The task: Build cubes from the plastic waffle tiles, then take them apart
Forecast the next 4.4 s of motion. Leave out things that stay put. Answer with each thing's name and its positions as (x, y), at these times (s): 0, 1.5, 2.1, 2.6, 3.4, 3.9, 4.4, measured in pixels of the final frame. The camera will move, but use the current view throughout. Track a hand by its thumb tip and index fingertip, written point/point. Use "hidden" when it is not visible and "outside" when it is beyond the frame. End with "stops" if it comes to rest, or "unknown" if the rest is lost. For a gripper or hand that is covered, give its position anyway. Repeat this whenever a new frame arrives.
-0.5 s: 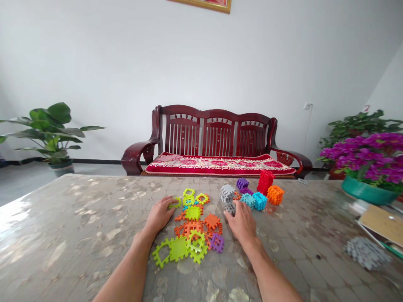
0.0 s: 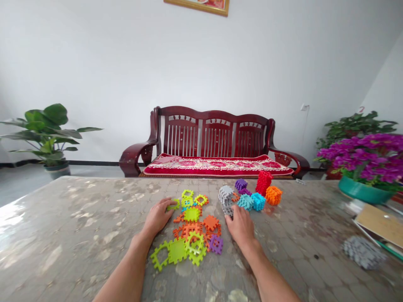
gray waffle tile: (229, 211) hidden (252, 218) stops
solid orange tile: (211, 222) (211, 222) (213, 218) (230, 213) stops
right hand: (230, 215)/(232, 211) (242, 226)/(239, 220) (216, 223)/(215, 212) (230, 216)/(228, 209) (200, 222)/(195, 216) (202, 216)/(195, 210) (199, 218)/(197, 209)

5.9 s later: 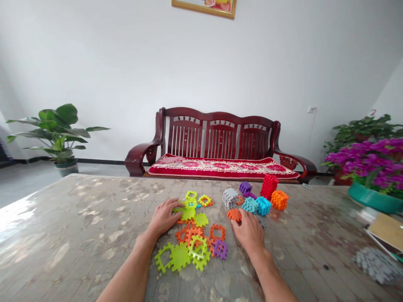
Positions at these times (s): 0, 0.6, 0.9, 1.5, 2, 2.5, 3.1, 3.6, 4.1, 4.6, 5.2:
orange arch-frame tile: (206, 202) (206, 202) (205, 204) (205, 203) (211, 207) (235, 214) stops
orange square-frame tile: (218, 233) (218, 233) (218, 233) (218, 233) (218, 233) (218, 233) (218, 233) (218, 233) (222, 227) (218, 218) (217, 217)
right hand: (236, 220)/(239, 212) (209, 206)/(205, 201) (206, 206)/(204, 205) (210, 208)/(203, 197) (212, 210)/(212, 204) (235, 215)/(240, 210) (234, 218)/(240, 208) (228, 222)/(224, 216) (226, 222)/(222, 223) (227, 228)/(220, 222) (219, 222)/(219, 220)

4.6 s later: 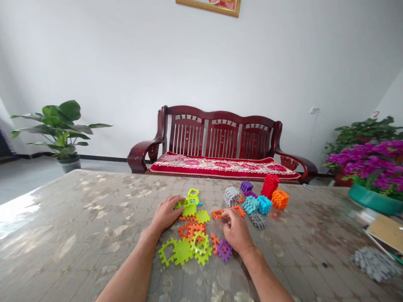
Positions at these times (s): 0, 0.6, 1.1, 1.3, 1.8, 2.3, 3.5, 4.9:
orange square-frame tile: (219, 215) (219, 214) (218, 216) (218, 216) (236, 209) stops
orange window tile: hidden hidden hidden hidden hidden hidden (202, 224) (210, 216)
lime arch-frame tile: (200, 243) (200, 243) (200, 243) (200, 243) (200, 243) (200, 243) (206, 229) (215, 222)
lime window tile: (203, 253) (203, 253) (203, 253) (203, 253) (203, 253) (203, 253) (205, 248) (208, 239)
right hand: (228, 225)/(222, 219) (220, 219)/(221, 217) (218, 220)/(220, 208) (218, 220)/(220, 210) (237, 212)/(244, 199) (237, 215)/(244, 203) (201, 230)/(204, 223) (215, 214)/(213, 211)

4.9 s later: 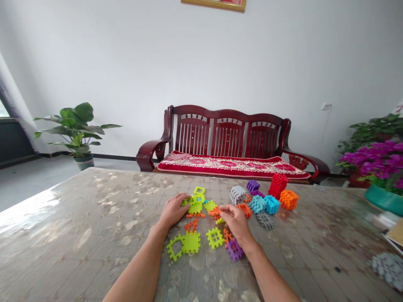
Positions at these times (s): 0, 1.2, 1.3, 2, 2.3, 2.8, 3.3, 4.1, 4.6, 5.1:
orange window tile: (216, 214) (211, 216) (214, 213) (223, 210) (222, 211) (221, 208) (244, 207) stops
right hand: (221, 213)/(219, 210) (214, 221)/(210, 209) (215, 219)/(210, 211) (222, 215)/(222, 203) (222, 217)/(220, 206) (224, 214)/(223, 202) (244, 211)/(251, 199) (243, 215)/(250, 202) (231, 212)/(232, 202) (219, 214)/(216, 206)

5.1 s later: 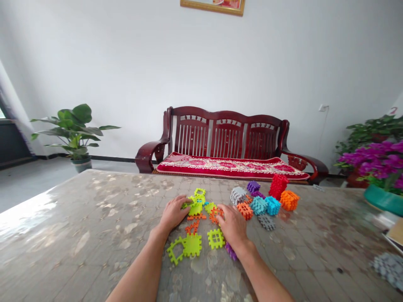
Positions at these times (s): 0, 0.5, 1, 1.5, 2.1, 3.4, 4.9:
orange window tile: (217, 216) (219, 214) (223, 207) (245, 208) stops
orange triangular tile: (193, 226) (193, 226) (193, 226) (193, 226) (193, 226) (199, 218) (207, 209)
orange triangular tile: (196, 216) (196, 216) (196, 216) (196, 216) (196, 216) (201, 214) (209, 212)
left hand: (188, 208)/(192, 203) (188, 208)/(192, 203) (188, 208)/(191, 203) (187, 208)/(192, 203) (182, 207)/(185, 203) (185, 212)/(188, 206) (199, 211)/(197, 212)
right hand: (220, 215)/(217, 207) (226, 221)/(218, 211) (226, 214)/(226, 203) (247, 212)/(254, 199) (211, 219)/(209, 215) (206, 220)/(208, 218) (214, 211)/(210, 212)

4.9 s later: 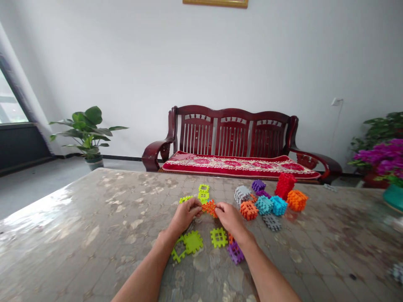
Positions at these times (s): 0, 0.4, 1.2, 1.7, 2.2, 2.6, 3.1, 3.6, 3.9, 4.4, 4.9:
orange triangular tile: (210, 207) (209, 206) (209, 204) (211, 207) (241, 195) (250, 201) (249, 205) stops
orange triangular tile: (235, 239) (235, 239) (235, 239) (235, 239) (235, 239) (235, 239) (235, 239) (235, 239) (235, 239) (226, 223) (225, 222)
purple window tile: (236, 253) (236, 253) (236, 253) (236, 253) (236, 253) (236, 253) (236, 253) (236, 253) (237, 251) (220, 225) (221, 216)
lime arch-frame tile: (232, 225) (232, 225) (232, 225) (232, 225) (232, 225) (232, 225) (232, 225) (232, 225) (232, 225) (229, 212) (231, 211)
lime window tile: (219, 237) (219, 237) (219, 237) (219, 237) (219, 237) (219, 237) (219, 237) (219, 237) (219, 237) (207, 228) (207, 227)
left hand: (201, 209)/(200, 210) (204, 204)/(200, 206) (204, 201)/(199, 205) (195, 200)/(193, 201) (183, 201)/(185, 201) stops
right hand: (217, 209)/(213, 210) (218, 208)/(212, 205) (215, 206)/(211, 207) (219, 208)/(213, 204) (245, 195)/(243, 190) (256, 200)/(255, 199) (258, 203)/(256, 201) (239, 221)/(234, 220) (249, 254)/(236, 238) (227, 233)/(223, 222) (229, 221)/(226, 221)

